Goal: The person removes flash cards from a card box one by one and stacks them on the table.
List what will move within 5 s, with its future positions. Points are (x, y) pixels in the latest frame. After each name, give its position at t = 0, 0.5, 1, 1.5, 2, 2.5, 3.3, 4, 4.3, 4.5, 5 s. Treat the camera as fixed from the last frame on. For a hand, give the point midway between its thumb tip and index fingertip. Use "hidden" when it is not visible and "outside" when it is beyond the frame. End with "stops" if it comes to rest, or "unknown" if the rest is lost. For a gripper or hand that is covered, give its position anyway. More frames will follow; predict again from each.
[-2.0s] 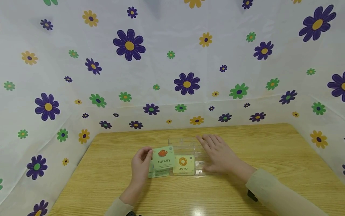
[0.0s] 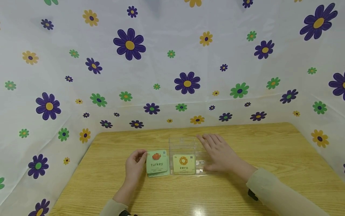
green turkey flash card: (157, 161) (159, 162) (159, 164) (159, 165) (158, 165) (161, 168) stops
left hand: (144, 149) (145, 151) (145, 152) (145, 153) (146, 153) (146, 153) (146, 152) (148, 150) (149, 150) (150, 150) (153, 150)

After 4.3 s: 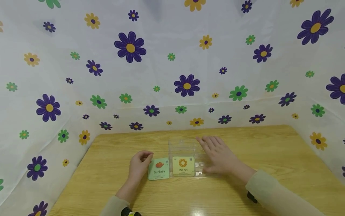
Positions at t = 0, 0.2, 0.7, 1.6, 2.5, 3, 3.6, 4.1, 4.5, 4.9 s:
left hand: (148, 152) (149, 152) (153, 152) (157, 151) (162, 152) (164, 153) (167, 153) (167, 154) stops

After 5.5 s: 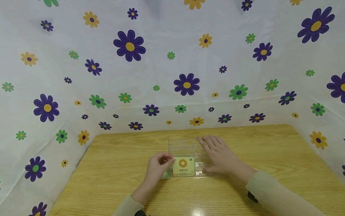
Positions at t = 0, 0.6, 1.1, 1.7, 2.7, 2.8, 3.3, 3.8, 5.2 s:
yellow zero flash card: (183, 166) (182, 166) (181, 165) (180, 165) (180, 162) (180, 161) (179, 160) (176, 160) (166, 160)
left hand: (168, 156) (168, 155) (166, 154) (165, 153) (164, 151) (164, 151) (163, 149) (161, 149) (151, 149)

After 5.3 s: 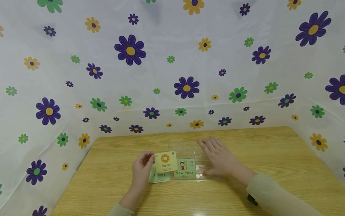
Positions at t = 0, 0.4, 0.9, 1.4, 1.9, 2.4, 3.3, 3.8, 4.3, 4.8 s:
yellow zero flash card: (166, 162) (164, 163) (161, 164) (158, 165) (158, 169) (160, 169) (160, 169) (159, 170) (162, 172) (162, 172)
left hand: (151, 151) (148, 152) (145, 153) (142, 155) (144, 158) (145, 158) stops

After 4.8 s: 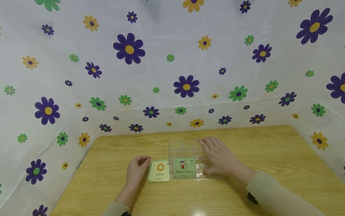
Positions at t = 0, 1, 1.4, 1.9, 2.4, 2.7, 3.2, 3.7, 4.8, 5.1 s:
left hand: (146, 156) (149, 153) (151, 153) (155, 153) (159, 153) (161, 153) (165, 153) (166, 154) (168, 155) (169, 156)

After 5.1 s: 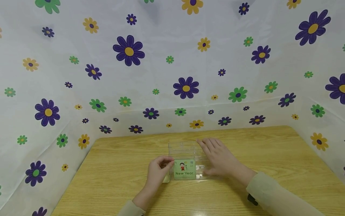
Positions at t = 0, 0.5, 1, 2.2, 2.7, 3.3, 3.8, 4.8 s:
green New Year flash card: (184, 169) (184, 170) (183, 169) (182, 168) (182, 167) (180, 165) (178, 164) (174, 163)
left hand: (169, 157) (169, 158) (169, 158) (167, 156) (166, 155) (164, 153) (162, 153) (157, 152)

